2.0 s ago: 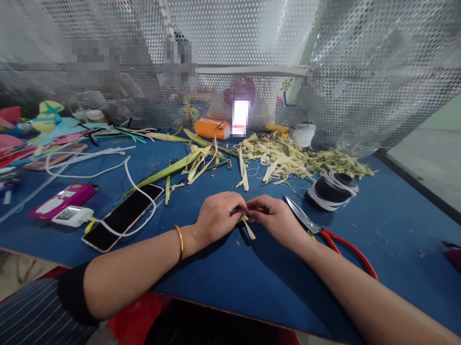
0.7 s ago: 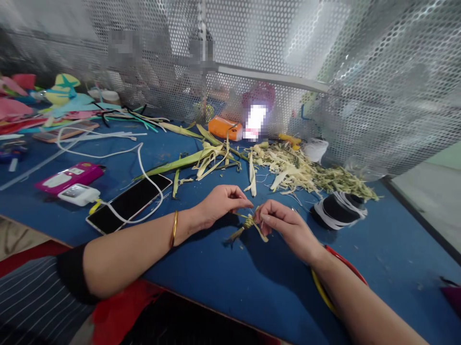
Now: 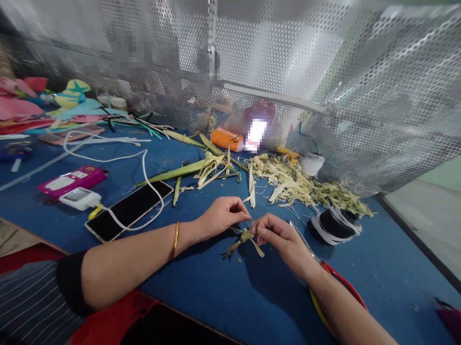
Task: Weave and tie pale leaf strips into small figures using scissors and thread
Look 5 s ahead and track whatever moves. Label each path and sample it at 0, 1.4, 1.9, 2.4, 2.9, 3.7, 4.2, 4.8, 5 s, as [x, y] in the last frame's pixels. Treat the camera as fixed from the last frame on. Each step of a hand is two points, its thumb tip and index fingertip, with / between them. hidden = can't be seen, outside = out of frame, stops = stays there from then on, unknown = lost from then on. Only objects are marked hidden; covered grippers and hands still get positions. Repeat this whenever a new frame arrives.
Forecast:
small woven leaf figure: [246, 236] [263, 218] [259, 221] [254, 216] [248, 201] [247, 196] [248, 200] stops
scissors with red and yellow handles: [322, 265] [322, 265] [322, 265] [322, 265] [311, 263] [292, 262] [278, 252] [274, 250] [273, 247]
left hand: [252, 217]/[247, 218] [270, 221]/[268, 219] [266, 216]/[261, 223] [261, 216]/[261, 218] [253, 201]/[252, 205] [253, 194]/[249, 200] [255, 202]/[255, 206] stops
right hand: [256, 226]/[260, 238] [282, 210]/[280, 200] [273, 216]/[272, 223] [277, 211]/[272, 213] [327, 295]/[315, 263] [293, 281]/[270, 246] [267, 253]/[262, 239] [258, 253]/[259, 239] [255, 249]/[256, 239]

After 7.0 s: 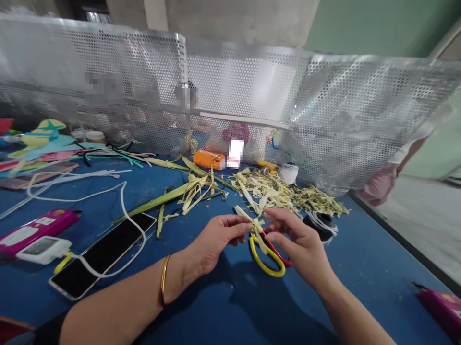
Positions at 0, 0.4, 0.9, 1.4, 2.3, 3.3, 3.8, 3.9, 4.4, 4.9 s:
small woven leaf figure: [256, 228] [259, 235] [258, 231] [260, 235] [257, 223] [255, 227] [253, 228] [255, 227] [250, 235] [233, 211]
left hand: [256, 227]/[255, 226] [260, 235]/[258, 236] [258, 233]/[256, 233] [258, 235]/[257, 235] [253, 225]/[256, 225] [255, 227]/[256, 224] [249, 219]/[251, 225] [248, 215]/[249, 221] [251, 221]/[252, 233] [236, 210]/[234, 210]
right hand: [267, 230]/[264, 212] [257, 239]/[256, 230] [263, 228]/[261, 228] [265, 226]/[268, 237] [263, 227]/[261, 235] [261, 230]/[259, 236] [262, 230]/[261, 238] [263, 228]/[262, 235] [266, 237]/[255, 233] [275, 253]/[262, 232]

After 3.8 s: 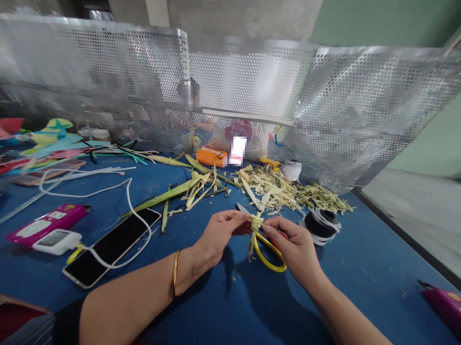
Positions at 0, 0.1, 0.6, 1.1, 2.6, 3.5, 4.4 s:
small woven leaf figure: [256, 223] [258, 223] [252, 230] [236, 207] [225, 194] [225, 194] [230, 197]
scissors with red and yellow handles: [262, 241] [262, 241] [262, 241] [257, 231] [260, 235] [260, 236] [265, 235]
left hand: [252, 214]/[254, 221] [250, 211]/[251, 217] [254, 217]/[255, 228] [239, 206]/[237, 206] [227, 194]/[228, 197] [225, 192]/[225, 197] [233, 197]/[236, 200]
right hand: [264, 225]/[263, 233] [266, 224]/[264, 231] [268, 233]/[257, 229] [277, 249]/[265, 228] [257, 243]/[257, 225] [258, 242]/[258, 231] [261, 244]/[259, 226]

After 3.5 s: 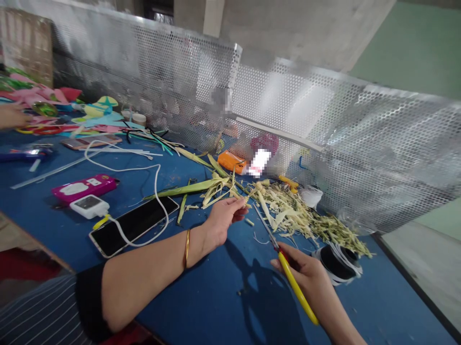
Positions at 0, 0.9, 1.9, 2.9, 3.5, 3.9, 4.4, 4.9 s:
small woven leaf figure: [246, 201] [252, 206] [260, 215] [283, 246] [258, 215] [254, 206] stops
scissors with red and yellow handles: [281, 255] [285, 255] [303, 245] [312, 245] [298, 251] [296, 259] [293, 259] [291, 258]
left hand: [247, 200]/[245, 205] [256, 207]/[257, 211] [262, 219]/[261, 221] [279, 243]/[273, 238] [261, 216]/[255, 214] [256, 207]/[249, 204] [260, 211]/[257, 211] [259, 211]/[256, 210]
right hand: [271, 260]/[270, 247] [274, 263]/[272, 243] [290, 244]/[291, 232] [292, 240]/[294, 230] [282, 257]/[288, 236] [285, 267]/[286, 244] [281, 267]/[280, 245] [281, 265]/[279, 247]

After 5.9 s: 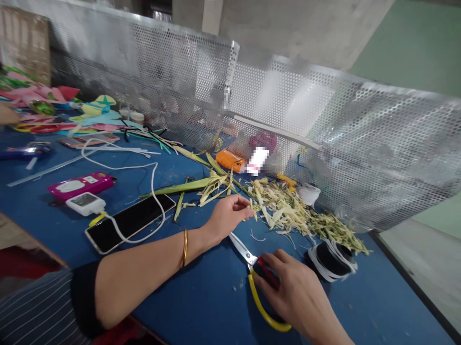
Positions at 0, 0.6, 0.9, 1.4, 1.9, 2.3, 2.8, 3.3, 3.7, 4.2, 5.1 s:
small woven leaf figure: [254, 209] [267, 239] [266, 241] [267, 239] [262, 240] [265, 242] [266, 242] [270, 234] [265, 235] stops
left hand: [256, 212]/[252, 207] [272, 232]/[268, 241] [271, 238]/[267, 243] [271, 231]/[266, 240] [266, 231]/[257, 235] [274, 241]/[265, 244] [272, 229]/[264, 241] [274, 237]/[268, 238] [270, 240]/[264, 243] [272, 234]/[264, 239] [274, 244]/[266, 244]
right hand: [262, 271]/[261, 263] [275, 248]/[269, 250] [269, 250]/[264, 257] [271, 250]/[266, 258] [268, 252]/[264, 260] [267, 252]/[264, 261] [269, 251]/[268, 254] [271, 244]/[265, 254] [264, 248]/[259, 260] [267, 250]/[264, 260] [266, 248]/[267, 259]

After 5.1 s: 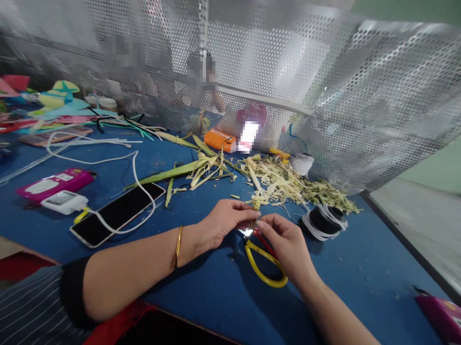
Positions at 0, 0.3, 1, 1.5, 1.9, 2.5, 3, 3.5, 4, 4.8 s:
left hand: [265, 215]/[257, 217] [262, 218]/[257, 218] [260, 219]/[254, 222] [265, 220]/[254, 222] [266, 224]/[255, 227] [264, 221]/[257, 222] [263, 218]/[255, 224] [263, 217]/[253, 221] [261, 218]/[252, 222] [257, 206]/[251, 210]
right hand: [257, 220]/[259, 230] [256, 223]/[261, 234] [254, 226]/[261, 236] [252, 224]/[257, 234] [258, 226]/[263, 237] [260, 227]/[266, 235] [256, 223]/[258, 236] [253, 225]/[257, 237] [257, 227]/[262, 239] [258, 224]/[257, 232]

